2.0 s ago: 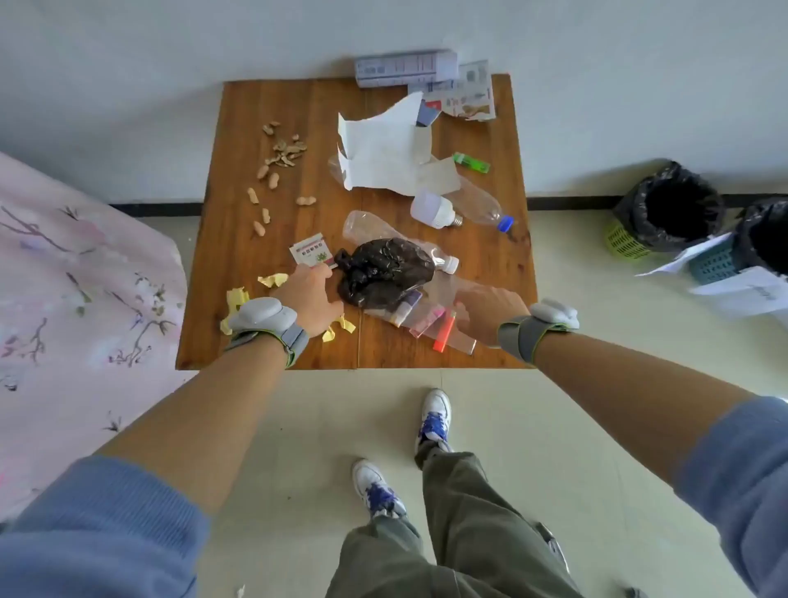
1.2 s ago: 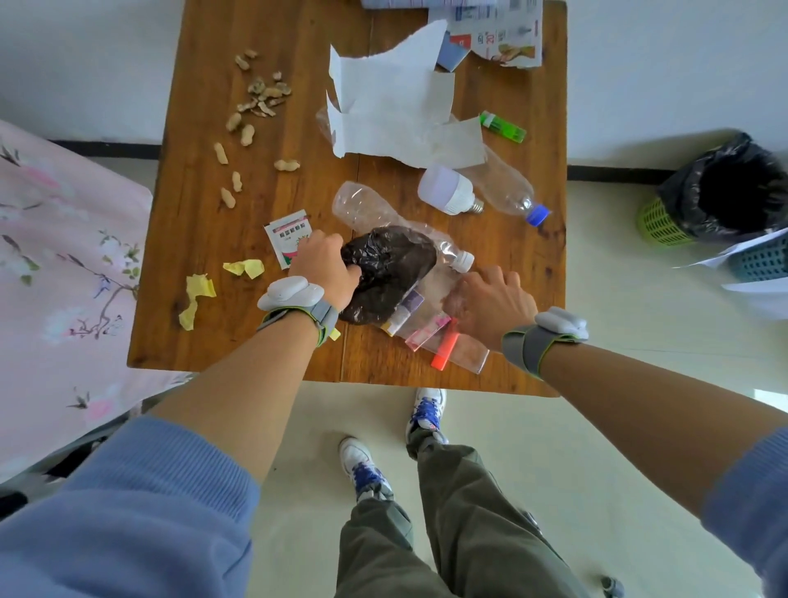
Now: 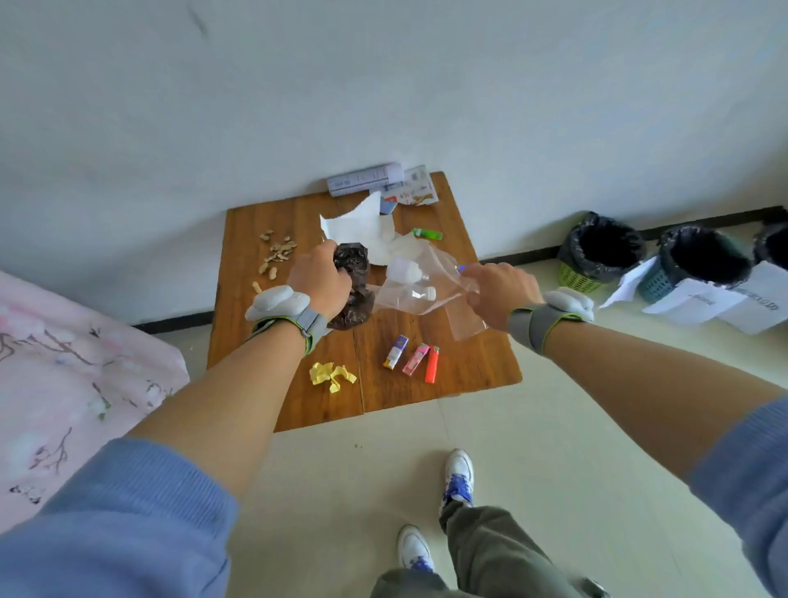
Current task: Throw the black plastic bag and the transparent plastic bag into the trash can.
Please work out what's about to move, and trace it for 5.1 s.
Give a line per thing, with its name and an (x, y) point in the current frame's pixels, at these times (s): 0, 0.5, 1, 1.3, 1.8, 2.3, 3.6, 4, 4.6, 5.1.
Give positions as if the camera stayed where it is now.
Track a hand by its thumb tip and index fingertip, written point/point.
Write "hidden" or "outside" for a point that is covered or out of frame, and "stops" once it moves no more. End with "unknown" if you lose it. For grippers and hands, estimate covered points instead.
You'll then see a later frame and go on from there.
black plastic bag: (352, 286) (531, 217) outside outside outside outside (691, 264) (695, 263) hidden hidden
transparent plastic bag: (425, 284) (606, 221) outside outside outside outside (690, 263) (692, 262) (707, 261) (707, 261)
left hand: (335, 263)/(333, 256) (525, 161)/(513, 196) outside outside outside outside (684, 261)/(686, 260) (685, 256)/(678, 255) (754, 197)/(745, 201) outside
right hand: (473, 286)/(460, 271) (668, 237)/(656, 212) outside outside outside outside (708, 274)/(704, 274) (709, 273)/(707, 272) (779, 219)/(778, 220) outside

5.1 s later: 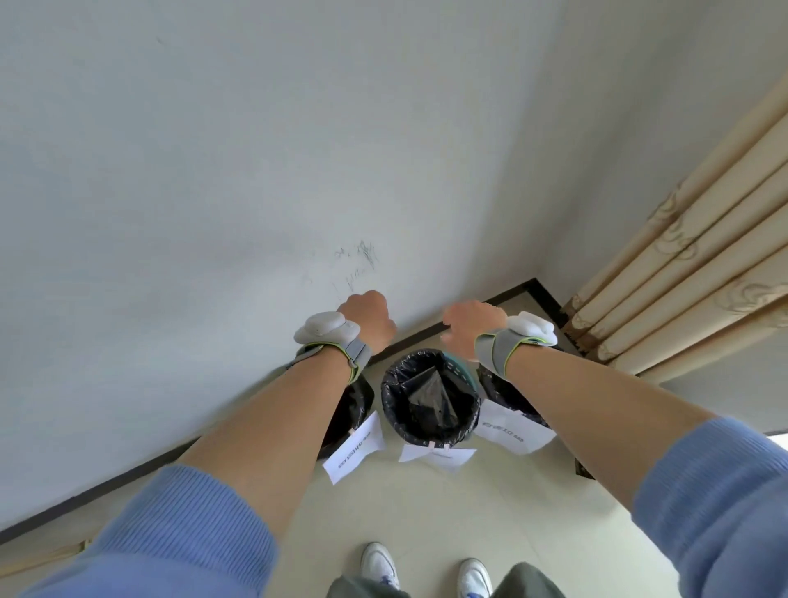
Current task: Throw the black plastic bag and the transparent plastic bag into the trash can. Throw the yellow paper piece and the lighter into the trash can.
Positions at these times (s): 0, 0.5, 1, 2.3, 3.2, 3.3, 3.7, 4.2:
left hand: (381, 318)/(378, 321) (240, 365)/(242, 368) unknown
right hand: (448, 332)/(452, 328) (359, 334)/(354, 318) outside outside outside outside outside outside

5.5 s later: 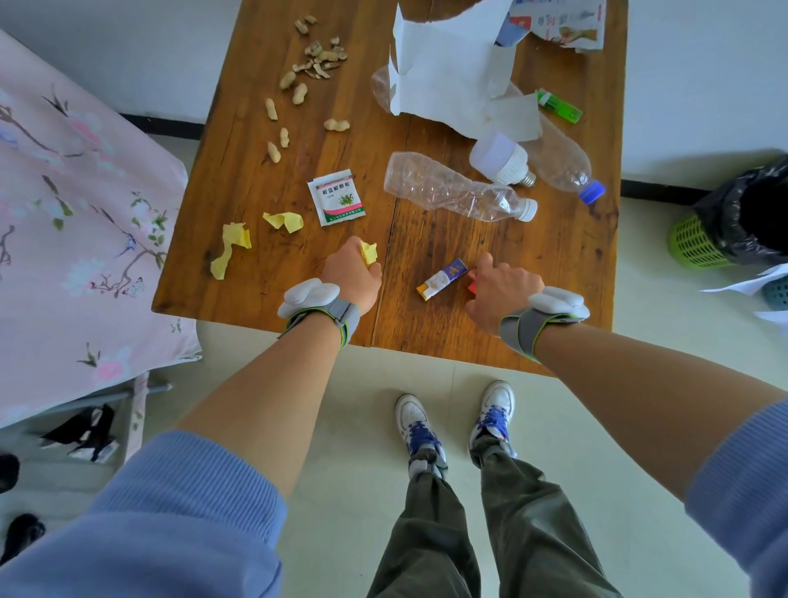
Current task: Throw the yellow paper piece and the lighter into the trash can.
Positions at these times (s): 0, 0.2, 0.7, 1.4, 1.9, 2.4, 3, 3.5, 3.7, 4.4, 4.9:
crumpled yellow paper pieces: (367, 252) (375, 244) (536, 108) outside outside outside outside outside outside outside outside
red and pink lighters: (473, 285) (483, 278) (639, 198) outside outside outside outside outside outside outside outside
left hand: (377, 259)/(364, 254) (381, 251)/(371, 247) (525, 125)/(504, 120) outside outside outside outside outside outside outside outside
right hand: (477, 287)/(488, 274) (487, 284)/(498, 276) (636, 208)/(639, 186) outside outside outside outside outside outside outside outside

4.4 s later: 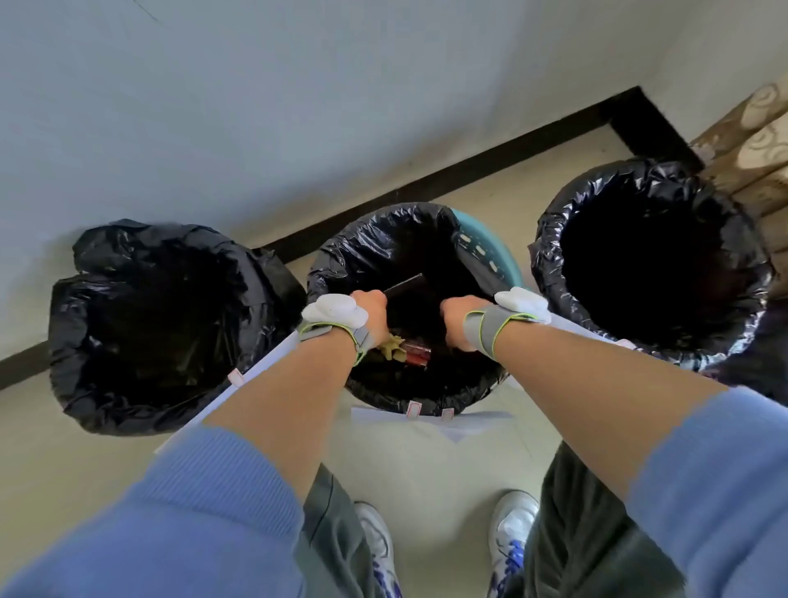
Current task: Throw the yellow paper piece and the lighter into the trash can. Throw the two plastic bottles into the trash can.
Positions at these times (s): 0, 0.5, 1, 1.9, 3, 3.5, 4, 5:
left hand: (373, 324)/(378, 316) (270, 248)/(264, 260) unknown
right hand: (454, 332)/(452, 319) (493, 244)/(481, 242) unknown

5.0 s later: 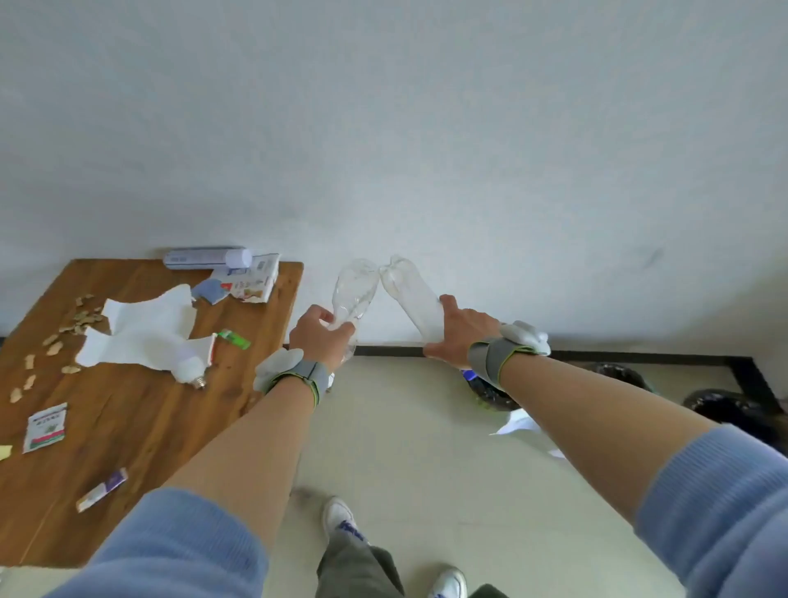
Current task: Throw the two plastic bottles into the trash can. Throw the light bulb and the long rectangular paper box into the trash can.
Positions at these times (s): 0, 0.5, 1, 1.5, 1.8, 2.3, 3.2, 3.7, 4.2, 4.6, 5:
clear plastic bottle with white cap: (350, 306) (521, 293) (543, 314) (521, 352) (499, 374) (493, 383) stops
clear plastic bottle with blue cap: (420, 306) (578, 314) (579, 330) (542, 368) (517, 379) (522, 384) stops
left hand: (352, 322)/(337, 321) (511, 313)/(500, 301) (545, 320)/(531, 318) (517, 367)/(515, 361) (500, 381)/(496, 377) (497, 372)/(495, 368) (472, 262)/(465, 256) (349, 293)/(338, 286) (221, 352)/(217, 348) (189, 340)/(177, 343) (187, 346)/(164, 361)
right hand: (429, 344)/(445, 306) (577, 349)/(599, 324) (579, 350)/(593, 337) (549, 372)/(556, 373) (518, 384)/(528, 378) (524, 382)/(529, 380) (521, 262)/(516, 259) (410, 245)/(401, 237) (285, 270)/(287, 265) (241, 261)/(234, 252) (221, 258)/(213, 240)

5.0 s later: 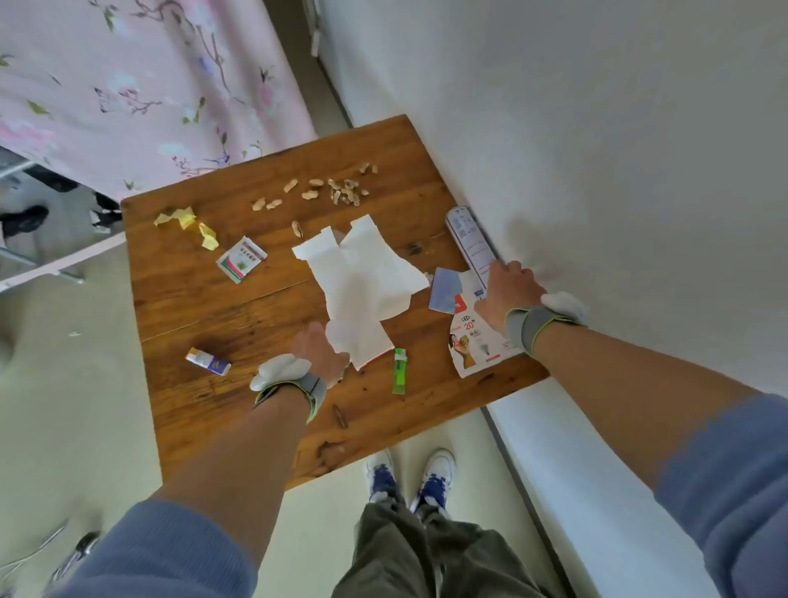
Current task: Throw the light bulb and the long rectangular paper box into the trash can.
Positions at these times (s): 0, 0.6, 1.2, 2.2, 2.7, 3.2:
white light bulb: (343, 337) (354, 340) (362, 265) outside hidden hidden
long white printed can-shaped package: (478, 253) (465, 262) (478, 277) outside hidden hidden
left hand: (346, 353)/(321, 336) (367, 355)/(340, 338) (378, 282)/(344, 262) outside unknown
right hand: (476, 300)/(496, 267) (458, 290)/(483, 271) (474, 293)/(508, 276) outside unknown

